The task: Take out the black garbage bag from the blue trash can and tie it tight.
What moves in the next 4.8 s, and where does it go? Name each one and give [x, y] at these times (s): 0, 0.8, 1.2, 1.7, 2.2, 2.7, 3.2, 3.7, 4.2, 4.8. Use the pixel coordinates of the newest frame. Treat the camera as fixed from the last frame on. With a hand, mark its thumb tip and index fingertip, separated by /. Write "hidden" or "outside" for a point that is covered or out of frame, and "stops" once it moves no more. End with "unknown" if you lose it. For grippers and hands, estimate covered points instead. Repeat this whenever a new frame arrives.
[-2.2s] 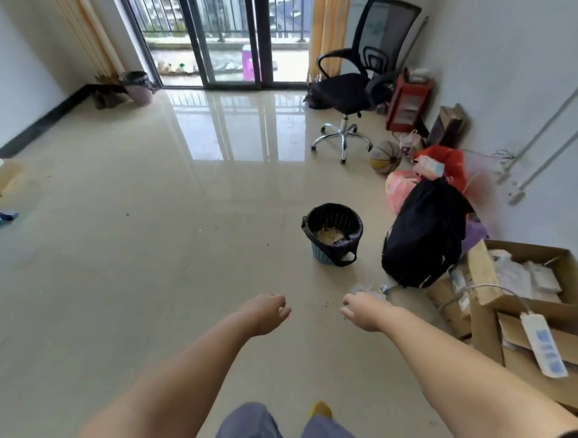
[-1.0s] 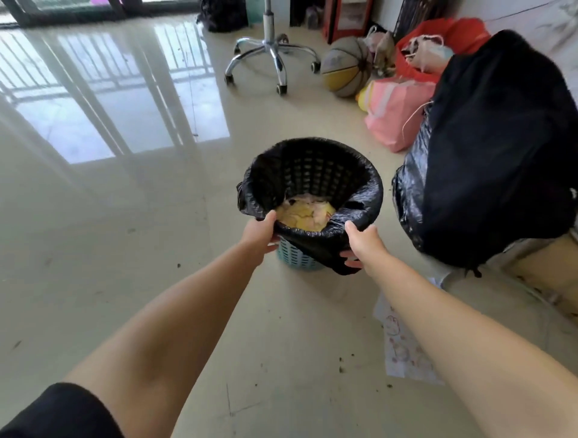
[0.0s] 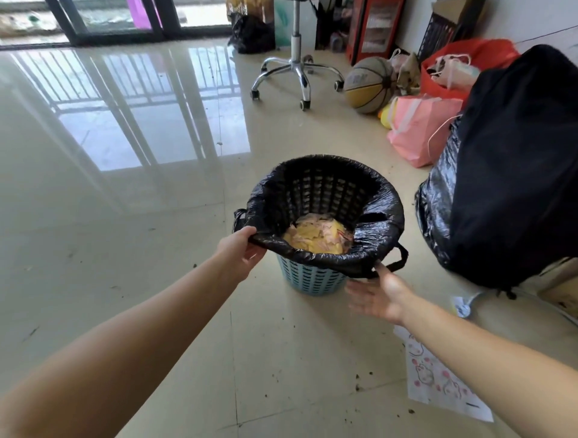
blue plastic mesh trash can: [313, 274] [313, 274] [313, 274] [313, 274] [313, 274] [313, 274] [313, 274] [266, 219] [248, 194] [243, 195]
black garbage bag with food scraps: [321, 217] [329, 218] [318, 232] [317, 234] [313, 240] [324, 249] [312, 238] [355, 119] [353, 254] [332, 289]
left hand: [259, 230]/[261, 234] [304, 204]/[312, 201] [301, 203]/[311, 213] [298, 194]/[311, 185] [309, 184]/[287, 188] [307, 210]/[323, 218] [258, 247]/[250, 243] [248, 232]/[246, 234] [245, 210]/[240, 215] [302, 247]/[310, 226]
right hand: [369, 259]/[352, 276] [366, 181]/[359, 173] [322, 215]/[313, 201] [323, 217]/[342, 184] [313, 226]/[306, 216] [341, 223]/[358, 186] [327, 208]/[321, 205] [403, 84]/[421, 49] [362, 208]/[354, 209] [336, 240]/[333, 234]

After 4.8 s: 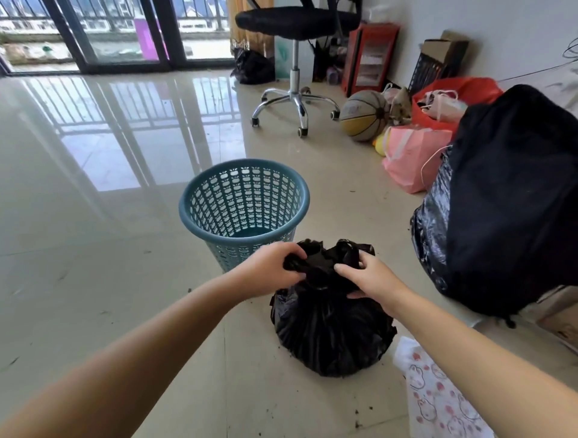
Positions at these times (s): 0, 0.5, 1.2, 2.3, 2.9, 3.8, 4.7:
black garbage bag with food scraps: [331, 316] [329, 297] [318, 314] [317, 321] [313, 311] [308, 319] [310, 348]
left hand: [301, 272]/[309, 250] [263, 182]/[274, 183] [303, 224]/[339, 206] [311, 243]/[327, 272] [294, 268]/[296, 271] [208, 288]/[212, 292] [322, 285]/[310, 295]
right hand: [334, 266]/[332, 259] [371, 186]/[376, 197] [311, 226]/[297, 255] [328, 255]/[327, 250] [363, 235]/[348, 246] [411, 288]/[410, 287] [320, 284]/[340, 291]

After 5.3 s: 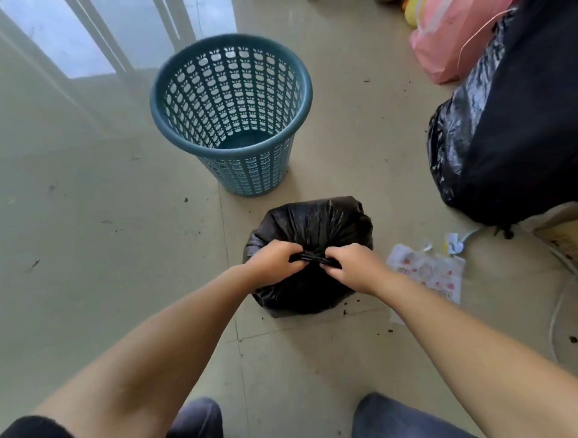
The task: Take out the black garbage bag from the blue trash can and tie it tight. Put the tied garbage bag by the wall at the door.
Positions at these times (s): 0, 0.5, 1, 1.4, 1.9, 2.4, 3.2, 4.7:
black garbage bag with food scraps: [309, 253] [356, 282] hidden hidden hidden hidden hidden hidden
left hand: [306, 262]/[301, 267] [353, 233]/[340, 241] unknown
right hand: [321, 264]/[327, 265] [431, 247]/[456, 256] unknown

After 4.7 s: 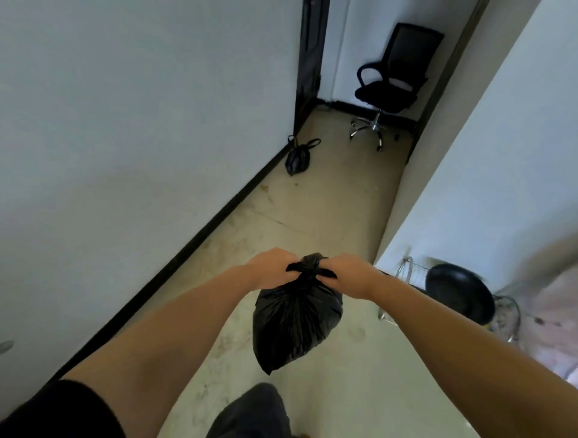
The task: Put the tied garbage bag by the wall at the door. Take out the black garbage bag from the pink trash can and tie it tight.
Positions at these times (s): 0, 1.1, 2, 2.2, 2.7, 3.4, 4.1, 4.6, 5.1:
black garbage bag with food scraps: [296, 316] [299, 124] [285, 130] [283, 143] [280, 170] stops
left hand: [298, 270]/[289, 273] [301, 104]/[299, 105] [276, 121]/[278, 121] [265, 127]/[266, 129] [260, 130]/[257, 133] [269, 121]/[270, 122] [275, 95]/[274, 97] [254, 96]/[250, 99] [275, 128]/[269, 135]
right hand: [317, 274]/[325, 276] [309, 101]/[314, 105] [281, 120]/[286, 121] [278, 134]/[283, 133] [281, 160]/[285, 160] [288, 126]/[286, 127] [287, 90]/[283, 90] [271, 84]/[269, 89] [269, 114]/[266, 120]

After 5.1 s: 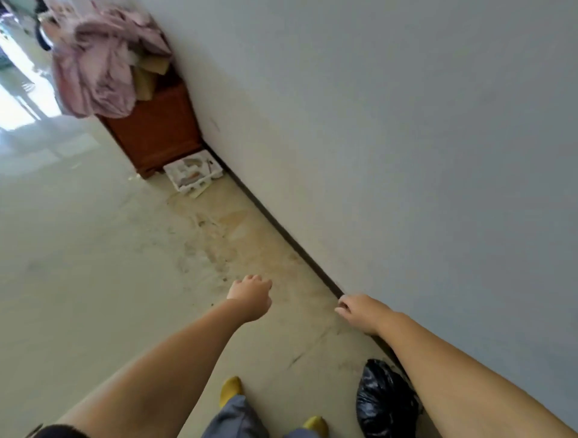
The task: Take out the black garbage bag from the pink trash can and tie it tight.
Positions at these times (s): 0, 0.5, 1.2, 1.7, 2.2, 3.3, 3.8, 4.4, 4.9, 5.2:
left hand: [267, 293]/[268, 284] [100, 312]/[98, 319] [7, 218]/[10, 227] outside outside outside outside outside outside outside
right hand: [334, 306]/[341, 307] [141, 298]/[161, 299] [42, 205]/[56, 204] outside outside outside outside outside outside outside

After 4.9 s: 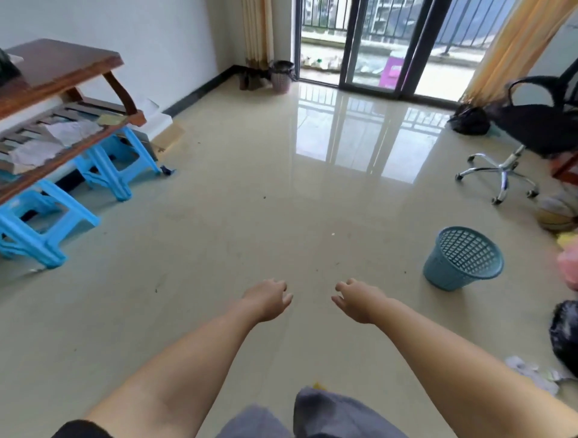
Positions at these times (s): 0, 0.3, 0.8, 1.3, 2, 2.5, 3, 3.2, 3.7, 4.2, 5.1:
left hand: [290, 291]/[282, 289] [281, 213]/[273, 216] [269, 132]/[265, 138] [259, 85]/[256, 92] [251, 48]/[249, 54] [262, 28]/[261, 34] [264, 18]/[263, 22] [270, 19]/[268, 24] [276, 59]/[275, 62] [274, 71]/[274, 72] [270, 72]/[272, 71]
right hand: [332, 293]/[338, 286] [315, 212]/[320, 212] [290, 132]/[295, 136] [274, 83]/[278, 88] [264, 47]/[268, 52] [276, 30]/[279, 35] [277, 20]/[281, 26] [282, 22]/[285, 27] [289, 62]/[291, 67] [287, 71]/[287, 72] [289, 71]/[290, 71]

